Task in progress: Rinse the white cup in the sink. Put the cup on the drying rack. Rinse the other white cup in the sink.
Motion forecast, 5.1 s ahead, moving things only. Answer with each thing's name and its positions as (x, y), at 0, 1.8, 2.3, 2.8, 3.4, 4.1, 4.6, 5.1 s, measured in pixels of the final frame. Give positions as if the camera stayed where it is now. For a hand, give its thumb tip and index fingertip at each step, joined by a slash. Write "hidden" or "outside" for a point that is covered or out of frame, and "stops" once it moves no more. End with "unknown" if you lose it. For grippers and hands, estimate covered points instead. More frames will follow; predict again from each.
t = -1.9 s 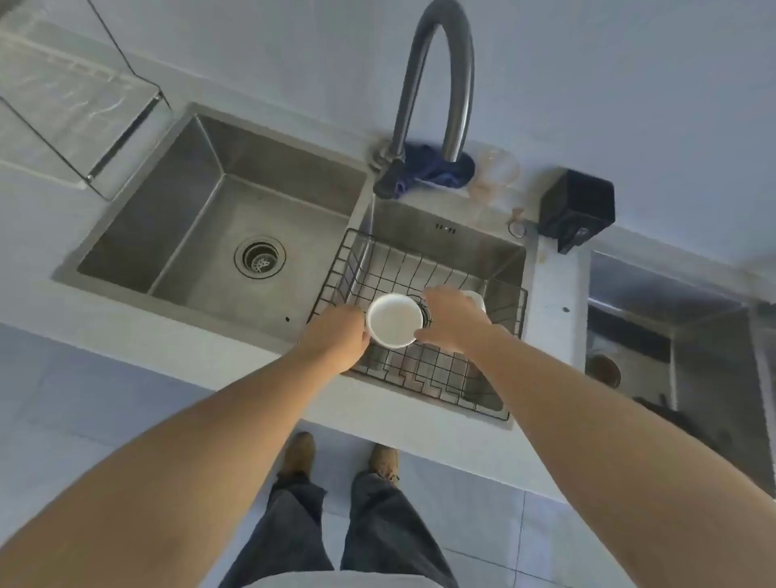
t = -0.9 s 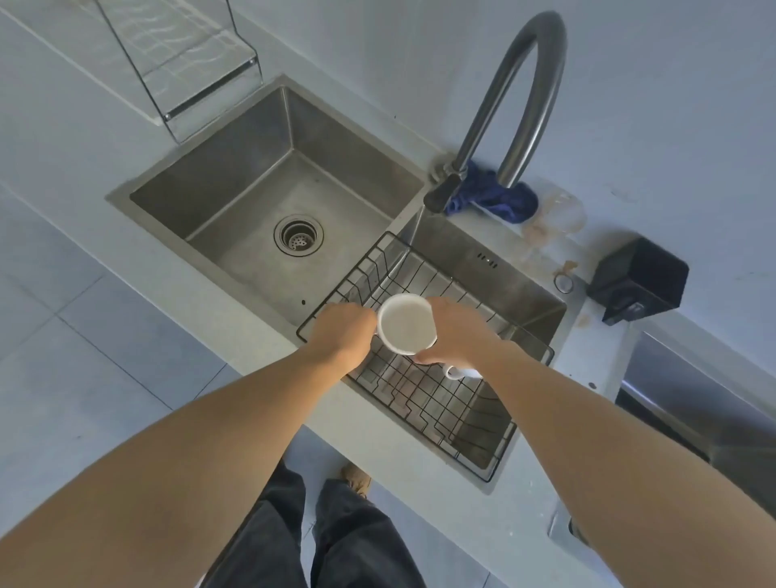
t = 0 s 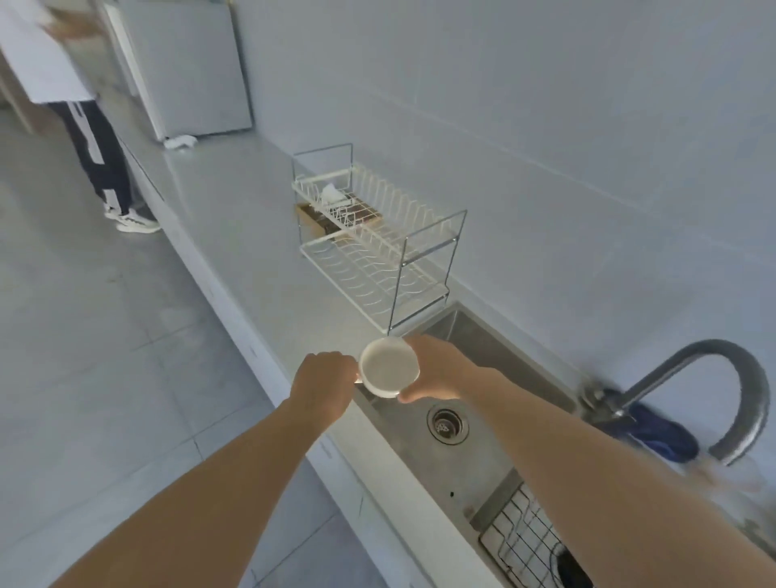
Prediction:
wide white cup: (388, 366) (339, 234) (341, 231) (343, 240) stops
left hand: (340, 374)/(346, 375) (321, 239)/(311, 240) (327, 240)/(318, 243) (325, 247)/(321, 247) (350, 346)/(369, 316) outside/(602, 543) outside/(631, 559) outside

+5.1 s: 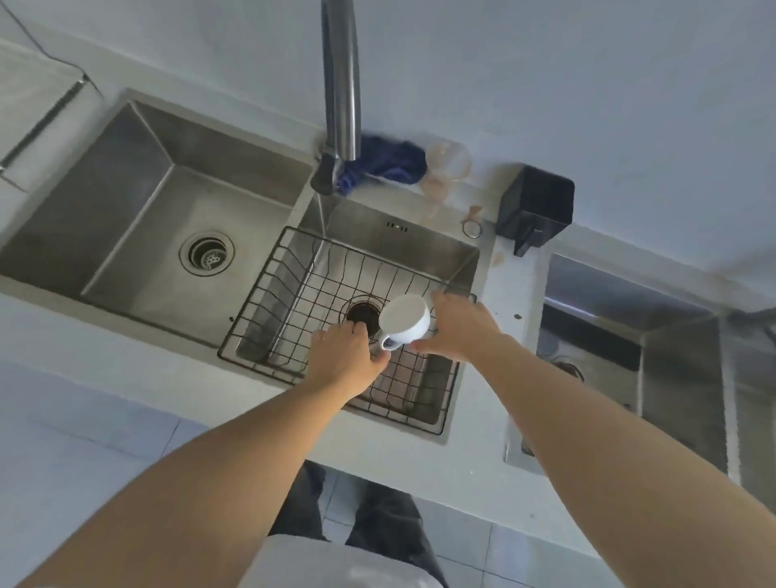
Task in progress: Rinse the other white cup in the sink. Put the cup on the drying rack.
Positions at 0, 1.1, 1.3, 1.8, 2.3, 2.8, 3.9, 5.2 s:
small white cup: (405, 319) (400, 309) (383, 295) (179, 256) outside outside outside outside
left hand: (387, 348)/(358, 342) (375, 335)/(374, 344) (355, 327)/(358, 334) (141, 303)/(157, 309) outside outside outside outside
right hand: (414, 349)/(429, 303) (401, 333)/(414, 299) (385, 324)/(402, 287) (186, 300)/(199, 236) outside outside outside outside

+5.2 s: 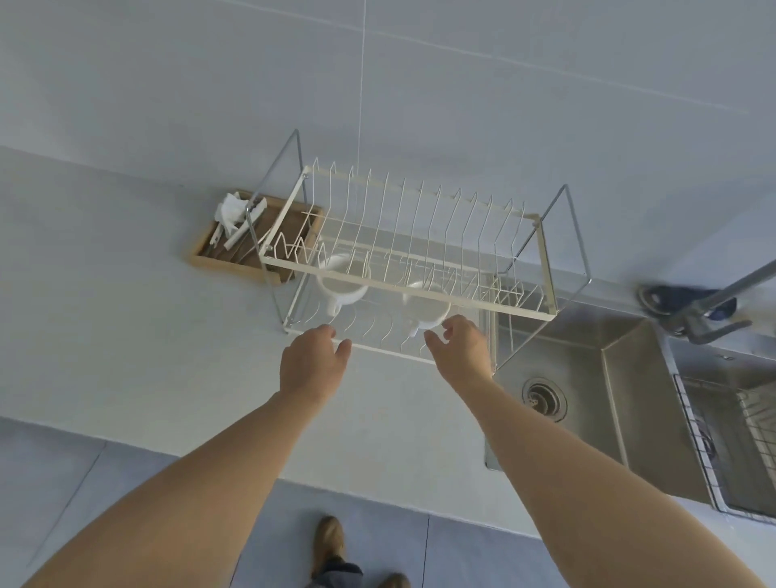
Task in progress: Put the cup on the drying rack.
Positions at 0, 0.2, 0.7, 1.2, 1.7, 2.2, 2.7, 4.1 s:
wide white cup: (342, 280) (342, 280) (342, 280) (343, 278) (344, 278) (343, 279) (356, 285) (360, 282)
left hand: (345, 337)/(332, 333) (337, 335)/(323, 329) (334, 313)/(322, 320) (333, 307)/(323, 323) (333, 307)/(325, 323) (334, 309)/(325, 326) (343, 315)/(332, 333) (352, 313)/(343, 328)
right hand: (430, 332)/(444, 329) (425, 338)/(440, 337) (404, 325)/(429, 332) (417, 329)/(417, 347) (429, 331)/(426, 344) (430, 326)/(428, 342) (429, 329)/(427, 342) (422, 326)/(423, 344)

